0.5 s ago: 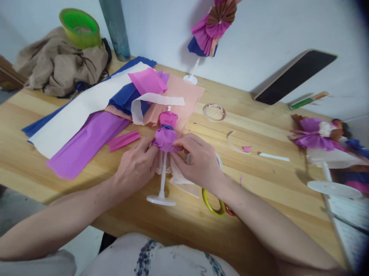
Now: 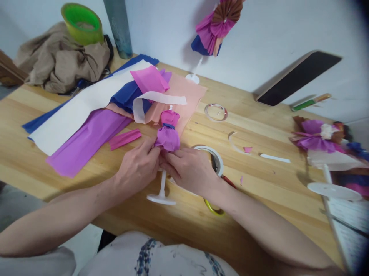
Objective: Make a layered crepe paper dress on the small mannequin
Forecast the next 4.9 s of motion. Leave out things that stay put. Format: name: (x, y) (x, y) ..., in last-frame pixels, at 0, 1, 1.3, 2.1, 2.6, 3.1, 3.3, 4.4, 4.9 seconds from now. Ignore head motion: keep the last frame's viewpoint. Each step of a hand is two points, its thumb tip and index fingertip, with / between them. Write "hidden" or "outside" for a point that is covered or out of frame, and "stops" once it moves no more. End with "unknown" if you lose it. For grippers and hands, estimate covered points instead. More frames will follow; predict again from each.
pale pink gathered crepe paper skirt: (163, 165) (163, 164) (162, 164) (160, 158) (158, 157) (160, 160) (162, 161) (157, 156) (158, 157)
left hand: (156, 152)/(159, 157) (156, 151)/(161, 152) (156, 153)/(159, 155) (150, 148)/(148, 151) (148, 148)/(148, 155) (155, 149)/(149, 154) (158, 149)/(149, 154) (153, 140)/(157, 144) (154, 141)/(156, 144)
right hand: (163, 161)/(168, 164) (168, 151)/(168, 155) (165, 148)/(166, 153) (166, 148)/(168, 155) (167, 150)/(168, 157) (166, 149)/(169, 157) (166, 144)/(169, 148) (170, 144)/(169, 153) (168, 145)/(166, 145)

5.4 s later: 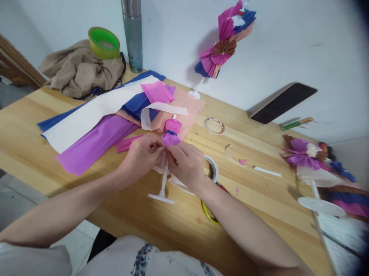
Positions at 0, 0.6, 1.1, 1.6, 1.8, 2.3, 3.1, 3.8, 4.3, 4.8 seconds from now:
pale pink gathered crepe paper skirt: (161, 163) (160, 163) (160, 163) (163, 167) (163, 168) (162, 167) (157, 162) (158, 162) (154, 162) (148, 161)
left hand: (161, 148)/(162, 152) (157, 145)/(159, 149) (155, 145)/(157, 148) (164, 148)/(164, 140) (162, 143)/(163, 144) (161, 142)/(161, 147) (159, 138)/(159, 138) (155, 142)/(147, 152) (158, 142)/(150, 148) (158, 139)/(151, 146)
right hand: (170, 148)/(169, 156) (175, 151)/(172, 157) (178, 152)/(176, 156) (177, 151)/(174, 156) (176, 152)/(173, 157) (177, 151)/(174, 155) (177, 150)/(174, 151) (179, 145)/(179, 154) (174, 150)/(171, 143) (159, 148)/(153, 146)

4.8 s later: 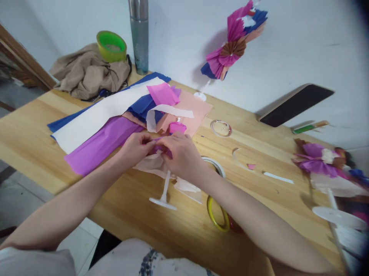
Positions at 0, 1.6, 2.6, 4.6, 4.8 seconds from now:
pale pink gathered crepe paper skirt: (153, 163) (159, 159) (154, 157) (156, 163) (155, 163)
left hand: (163, 142)/(156, 148) (158, 145)/(154, 150) (156, 134)/(152, 145) (164, 152)/(157, 152) (162, 151)/(156, 151)
right hand: (165, 151)/(158, 148) (166, 144)/(161, 146) (169, 152)/(161, 146) (173, 164)/(168, 169) (170, 167)/(170, 173)

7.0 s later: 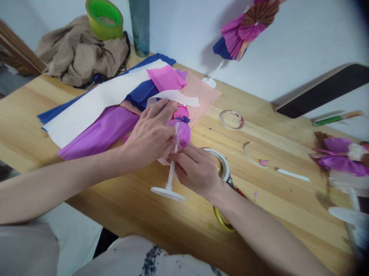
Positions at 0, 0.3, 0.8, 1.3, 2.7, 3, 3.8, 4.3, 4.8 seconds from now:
pale pink gathered crepe paper skirt: (166, 157) (167, 158) (168, 158) (169, 154) (169, 146) (166, 144) (165, 145) (162, 148) (158, 143)
left hand: (173, 137)/(171, 139) (177, 140)/(172, 146) (175, 141)/(168, 147) (172, 137)/(171, 136) (169, 129)/(175, 121) (167, 125)/(167, 124) (162, 128)/(158, 132) (163, 131)/(158, 132) (162, 120)/(151, 128)

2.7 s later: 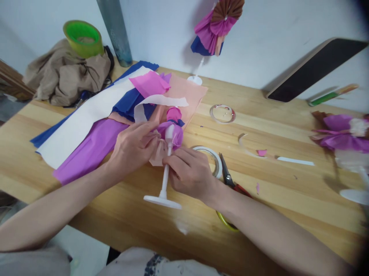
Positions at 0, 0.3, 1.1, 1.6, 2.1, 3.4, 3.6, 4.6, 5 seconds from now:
small white mannequin with pink and purple paper dress: (171, 136) (171, 137) (169, 136) (167, 139) (167, 139) (164, 143) stops
pale pink gathered crepe paper skirt: (159, 153) (155, 151) (154, 153) (152, 156) (147, 151) (154, 164) (154, 163) (149, 158) (148, 158)
left hand: (156, 136)/(161, 127) (153, 133)/(153, 131) (151, 135)/(147, 140) (152, 138)/(147, 140) (149, 128)/(138, 138) (156, 143)/(155, 146) (157, 142)/(157, 147) (147, 136)/(144, 127) (147, 138)/(147, 133)
right hand: (172, 160)/(167, 168) (172, 160)/(167, 167) (172, 160)/(167, 167) (166, 163)/(164, 170) (168, 164)/(164, 171) (164, 167)/(161, 173) (166, 167)/(160, 173) (167, 166)/(161, 175) (167, 167)/(161, 176)

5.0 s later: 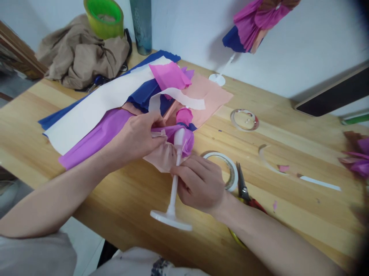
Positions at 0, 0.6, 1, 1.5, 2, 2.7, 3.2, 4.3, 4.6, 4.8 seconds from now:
small white mannequin with pink and purple paper dress: (180, 140) (181, 141) (180, 141) (184, 137) (178, 137) (187, 141) (187, 140) (190, 145) stops
pale pink gathered crepe paper skirt: (162, 156) (160, 159) (164, 160) (158, 142) (145, 138) (157, 135) (154, 132) (163, 130) (161, 128) (160, 127)
left hand: (164, 135)/(164, 129) (174, 137)/(172, 120) (166, 132)/(167, 128) (168, 169)/(178, 174) (180, 163)/(171, 163) (183, 177)/(173, 169) (183, 175)/(174, 169) (178, 165)/(170, 159) (176, 163)/(168, 157) (178, 166)/(169, 159)
right hand: (182, 170)/(175, 178) (180, 170)/(174, 178) (183, 170)/(175, 178) (186, 168)/(179, 171) (184, 168)/(175, 166) (195, 149)/(184, 150) (209, 147)/(200, 158) (206, 157)/(204, 168) (200, 156)/(199, 165) (200, 155)/(199, 164)

